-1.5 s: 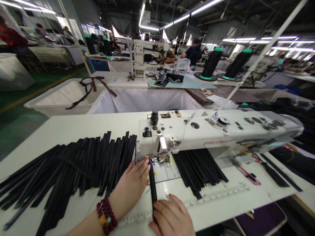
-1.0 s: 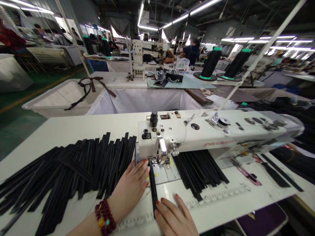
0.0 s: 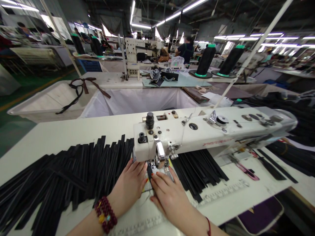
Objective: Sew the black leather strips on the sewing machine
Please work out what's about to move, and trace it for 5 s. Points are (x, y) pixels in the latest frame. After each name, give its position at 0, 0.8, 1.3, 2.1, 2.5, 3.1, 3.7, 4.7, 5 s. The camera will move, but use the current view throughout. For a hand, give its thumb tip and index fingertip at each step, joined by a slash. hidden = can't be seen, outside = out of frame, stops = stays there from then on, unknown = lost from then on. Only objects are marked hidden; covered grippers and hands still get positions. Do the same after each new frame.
black leather strip: (150, 169) (147, 165) (135, 163) (151, 187) (151, 186) (152, 187) (149, 170) hidden hidden
right hand: (148, 194)/(149, 180) (148, 183)/(147, 175) (150, 186)/(146, 179) (158, 211)/(151, 202) (157, 207)/(150, 199) (154, 224)/(152, 211) (150, 192)/(149, 184) (174, 181)/(170, 179) (187, 182)/(185, 189)

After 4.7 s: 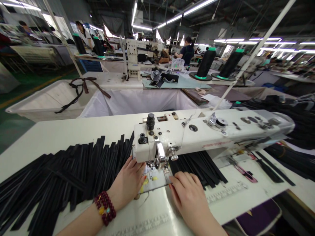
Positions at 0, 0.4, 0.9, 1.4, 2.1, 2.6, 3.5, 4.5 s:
black leather strip: hidden (178, 172) (165, 182) (151, 194) (152, 194) (152, 195) (151, 190) (148, 170)
left hand: (144, 175)/(146, 172) (141, 158)/(149, 157) (134, 184)/(144, 176) (143, 190)/(148, 176) (145, 185)/(150, 174) (146, 185)/(150, 175) (144, 181)/(148, 169) (146, 176)/(147, 170)
right hand: (174, 183)/(169, 180) (187, 184)/(184, 191) unknown

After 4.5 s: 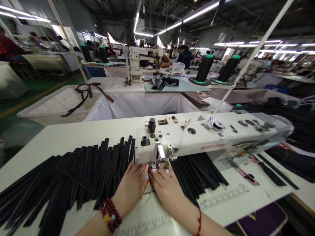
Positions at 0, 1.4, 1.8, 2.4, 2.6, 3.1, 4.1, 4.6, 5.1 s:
black leather strip: (150, 172) (145, 201) (152, 189) (153, 187) (154, 193) (152, 183) (151, 168) hidden hidden
left hand: (148, 177)/(149, 172) (143, 199)/(146, 196) (149, 189)/(150, 175) (150, 187)/(151, 174) (149, 196)/(152, 181) (149, 186)/(150, 173) (149, 181)/(149, 173) (149, 179)/(149, 171) (143, 159)/(149, 161)
right hand: (153, 181)/(148, 176) outside (157, 221)/(152, 214) (156, 220)/(153, 211) (161, 232)/(156, 220) (155, 212)/(153, 204) (156, 183)/(150, 177) (187, 202)/(178, 192) (191, 210)/(182, 200)

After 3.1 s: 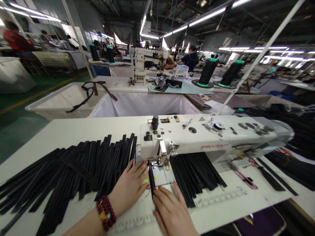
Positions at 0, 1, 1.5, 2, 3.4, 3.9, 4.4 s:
black leather strip: (152, 180) (151, 165) hidden hidden hidden hidden hidden
black leather strip: hidden hidden (175, 176) (178, 178) (152, 192) (152, 187) (153, 188)
left hand: (148, 182)/(150, 170) (148, 177)/(148, 170) (148, 176)/(148, 168) (143, 156)/(149, 158) (147, 187)/(151, 178) (147, 182)/(151, 172) (147, 184)/(151, 174)
right hand: (153, 207)/(151, 199) (155, 180)/(150, 174) (184, 199)/(176, 189) (188, 207)/(180, 198) unknown

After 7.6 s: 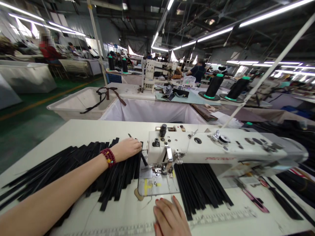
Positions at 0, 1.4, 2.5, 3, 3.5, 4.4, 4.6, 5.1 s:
black leather strip: (142, 155) outside outside outside (168, 233) (155, 196) stops
left hand: (138, 147)/(141, 150) outside (141, 230)/(145, 207) (153, 194)/(156, 193) (143, 202)/(147, 187) (152, 191)/(153, 179) stops

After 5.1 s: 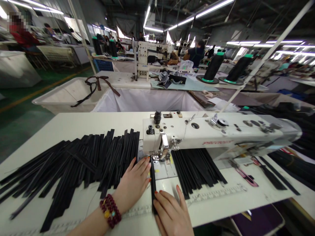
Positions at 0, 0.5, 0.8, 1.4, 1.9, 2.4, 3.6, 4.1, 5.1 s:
black leather strip: (153, 183) (154, 183) (153, 174) (152, 164) (151, 161) (147, 160) hidden hidden hidden
black leather strip: hidden hidden hidden hidden hidden (178, 176) (152, 184) (153, 179) (152, 177)
left hand: (149, 177)/(152, 167) (150, 178)/(153, 167) (150, 171)/(151, 164) (148, 169)/(149, 167) (147, 169)/(147, 168) (144, 154)/(147, 157) (142, 179)/(151, 170) (147, 174)/(152, 166) (148, 173)/(150, 165)
right hand: (157, 212)/(152, 205) (156, 210)/(153, 202) (155, 196)/(153, 190) (156, 177)/(151, 173) (155, 168)/(151, 163) (180, 188)/(181, 186) unknown

